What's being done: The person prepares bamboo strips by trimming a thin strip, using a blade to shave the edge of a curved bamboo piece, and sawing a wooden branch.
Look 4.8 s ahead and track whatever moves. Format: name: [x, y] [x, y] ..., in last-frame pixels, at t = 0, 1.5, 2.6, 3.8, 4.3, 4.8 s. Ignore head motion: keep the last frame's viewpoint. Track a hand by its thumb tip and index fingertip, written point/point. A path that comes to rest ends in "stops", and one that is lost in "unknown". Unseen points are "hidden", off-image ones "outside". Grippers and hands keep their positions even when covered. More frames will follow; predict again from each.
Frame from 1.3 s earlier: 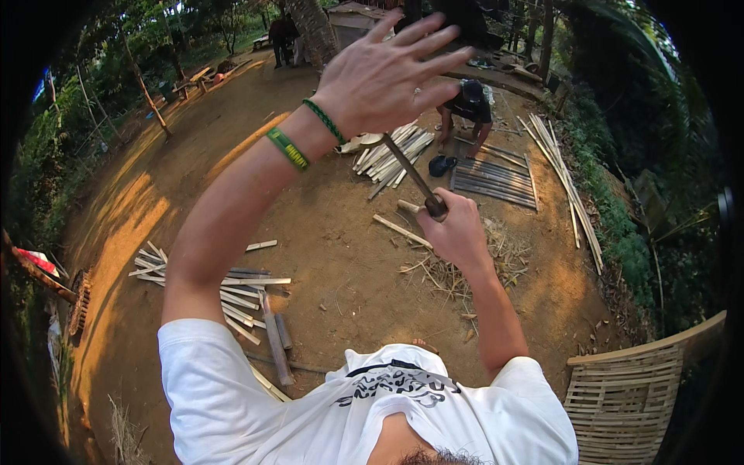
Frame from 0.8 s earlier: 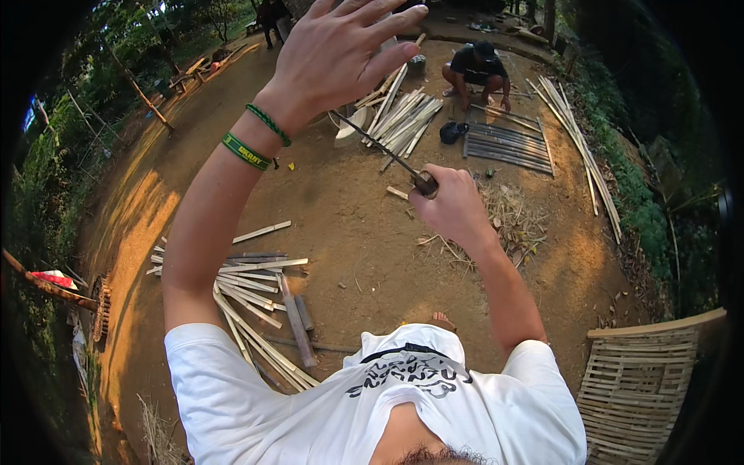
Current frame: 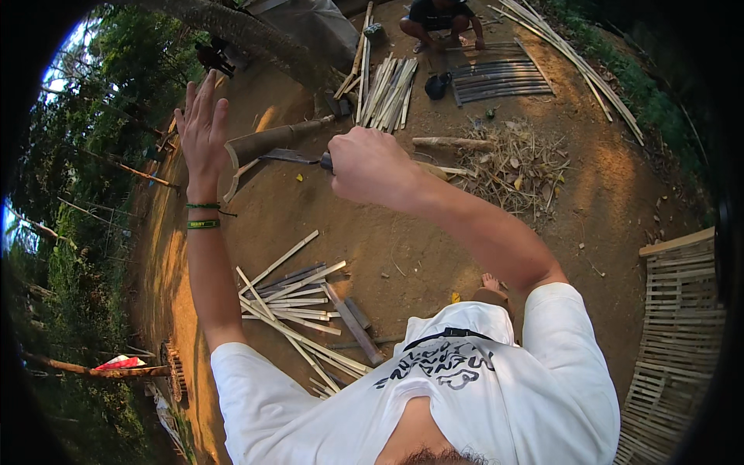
machete with wooden handle: [298, 158] [217, 304] hidden [188, 215] [199, 158] [213, 161]
long dark bamboo strip: [265, 138] [263, 184] [263, 239] [197, 169] [213, 124] [212, 129]
thick wooden branch club: [453, 143] [453, 143] [434, 144] [182, 114] [211, 61] [214, 78]
left hand: [222, 101]/[213, 73] [256, 307]/[247, 307] [294, 363]/[295, 371] [225, 228]/[216, 241] [230, 182]/[216, 193] [248, 178]/[230, 190]
right hand: [343, 178]/[348, 171] [461, 209]/[458, 205] [454, 153]/[460, 147] [253, 62]/[233, 54] [275, 34]/[256, 23] [276, 50]/[264, 37]

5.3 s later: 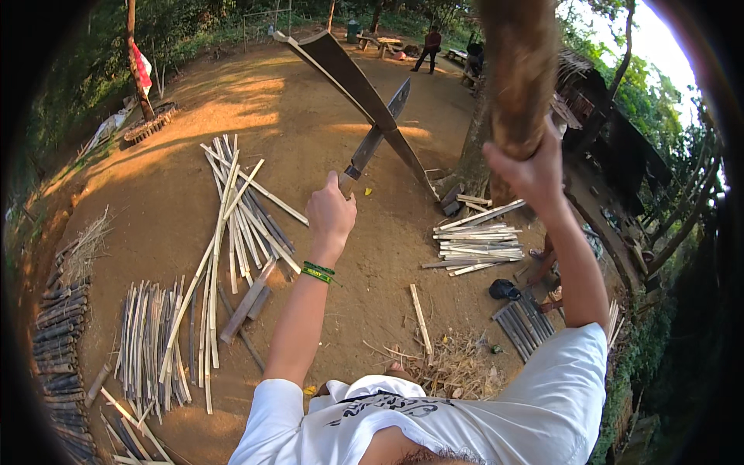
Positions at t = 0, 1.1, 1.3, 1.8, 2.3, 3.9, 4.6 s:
machete with wooden handle: [366, 148] [399, 147] [409, 142] [421, 137] [427, 141] [382, 171] [365, 127]
long dark bamboo strip: [386, 123] [393, 102] [409, 97] [404, 79] [416, 90] [426, 172] [387, 119]
thick wooden branch club: [520, 76] [485, 89] [482, 95] [522, 122] [469, 133] [454, 359] [454, 359]
left hand: [354, 195]/[340, 182] [387, 181]/[376, 170] [395, 177]/[386, 168] [408, 173]/[399, 164] [415, 169]/[408, 161] [383, 201]/[376, 199] [373, 150]/[366, 153]
right hand: [492, 156]/[505, 119] [509, 147]/[522, 127] [501, 164]/[514, 145] [526, 153]/[538, 136] [500, 163]/[510, 151] [455, 378]/[460, 383] [452, 337]/[451, 344]

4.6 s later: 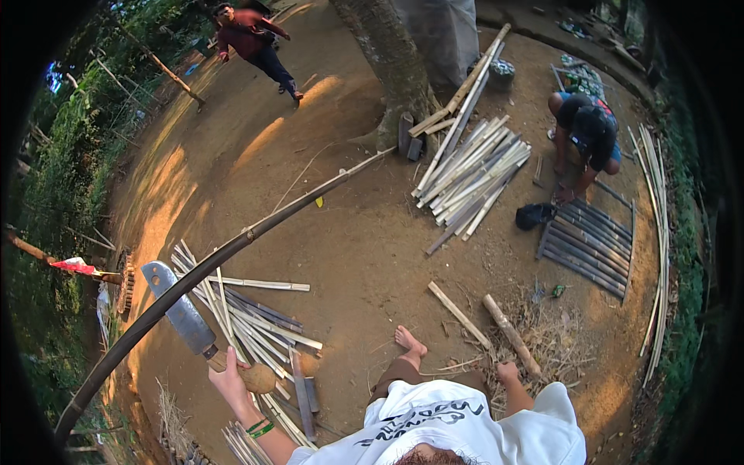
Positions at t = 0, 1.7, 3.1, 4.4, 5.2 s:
machete with wooden handle: [195, 331] [171, 346] [176, 342] [212, 343] [271, 382]
long dark bamboo strip: [203, 270] [251, 281] [240, 294] [215, 315] [264, 353]
left hand: [230, 348]/[228, 356] [200, 343]/[198, 347] [195, 336]/[194, 342] [228, 346]/[229, 349] [293, 385]/[298, 389]
right hand: [493, 365]/[496, 367] [300, 144]/[306, 146] [210, 126]/[222, 128] [233, 289]/[242, 287] [443, 339]/[455, 341]

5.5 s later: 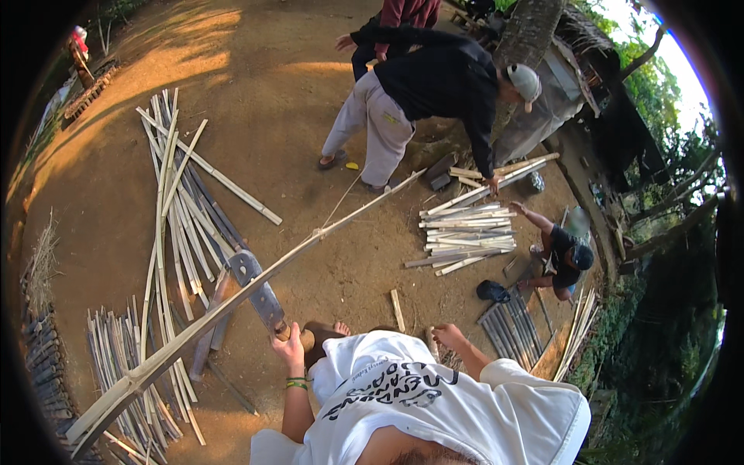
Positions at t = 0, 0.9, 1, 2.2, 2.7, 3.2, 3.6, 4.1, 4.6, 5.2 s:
machete with wooden handle: [267, 305] [280, 319] [283, 314] [305, 336] [320, 329] [333, 333] [334, 326] [359, 314] [356, 317] [301, 333]
long dark bamboo strip: [267, 274] [238, 324] [243, 318] [250, 339] [268, 347] [286, 357] [294, 351] [292, 379] [293, 373] [321, 272]
left hand: [294, 323]/[288, 326] [310, 338]/[306, 342] [312, 338]/[307, 339] [219, 419]/[212, 382] [217, 434]/[206, 411] [223, 446]/[241, 416] [234, 459]/[255, 425] [244, 459]/[277, 423] [242, 457]/[246, 407] [327, 345]/[324, 351]
right hand: [432, 333]/[433, 335] [413, 359]/[413, 359] [411, 360]/[412, 359] [341, 371]/[346, 347] [351, 367]/[354, 351] [380, 362]/[375, 346] [372, 355]/[370, 341] [397, 346]/[399, 329] [386, 358]/[393, 343] [387, 350]/[383, 339]

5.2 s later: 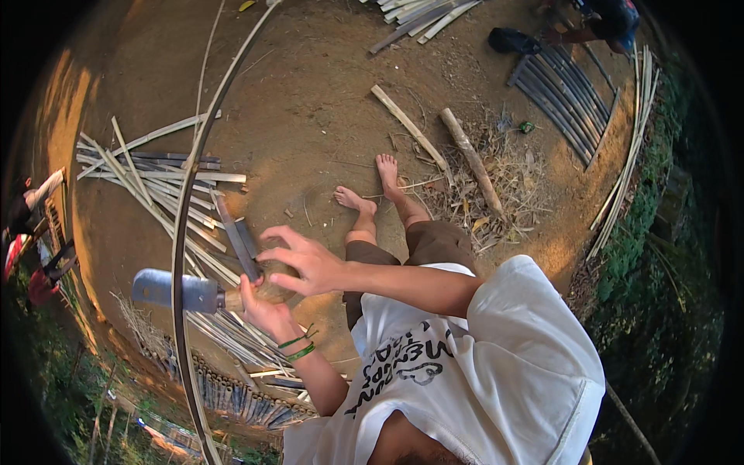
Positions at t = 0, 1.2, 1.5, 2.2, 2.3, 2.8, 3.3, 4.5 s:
machete with wooden handle: [203, 295] [252, 283] [277, 269] [307, 244] [305, 244] [295, 251] [293, 249] [300, 247]
long dark bamboo strip: [183, 215] [241, 190] [262, 214] [294, 232] [296, 238] [289, 264] [287, 264] [285, 254]
short pale flat bamboo slat: [410, 128] [378, 112] [334, 110] [292, 248] [295, 276] [317, 338] [318, 329] [294, 263]
left hand: [240, 279]/[246, 281] [279, 279]/[277, 281] [303, 265]/[302, 265] [326, 239]/[328, 242] [327, 241]/[331, 242] [314, 243]/[316, 244] [307, 240]/[309, 238] [322, 239]/[321, 240]
right hand: [284, 266]/[278, 247] [404, 151]/[408, 148] [370, 153]/[375, 150] [326, 249]/[324, 240] [319, 269]/[321, 264] [321, 327]/[329, 326] [327, 325]/[333, 324] [311, 263]/[318, 265]

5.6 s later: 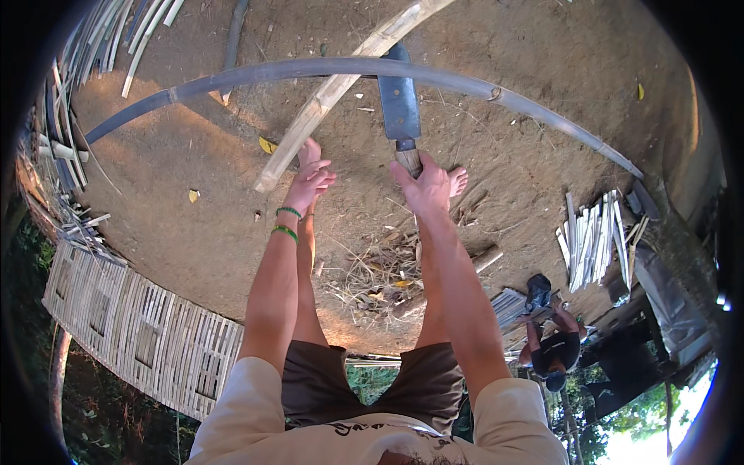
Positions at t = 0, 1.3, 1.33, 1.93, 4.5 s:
machete with wooden handle: [401, 120] [455, 28] [457, 20] [422, 6] [422, 6]
long dark bamboo strip: [378, 66] [374, 104] [372, 104] [418, 94] hidden
thick wooden branch club: [477, 265] [477, 265] [477, 265] [477, 265] outside
short pale flat bamboo slat: [337, 87] [339, 102] [339, 101] [338, 95] hidden
left hand: [319, 171]/[324, 167] [346, 150]/[344, 160] [346, 150]/[344, 160] [351, 140]/[347, 147] unknown
right hand: [393, 167]/[412, 161] [450, 57]/[468, 56] [450, 48]/[468, 47] [462, 210]/[477, 209] outside

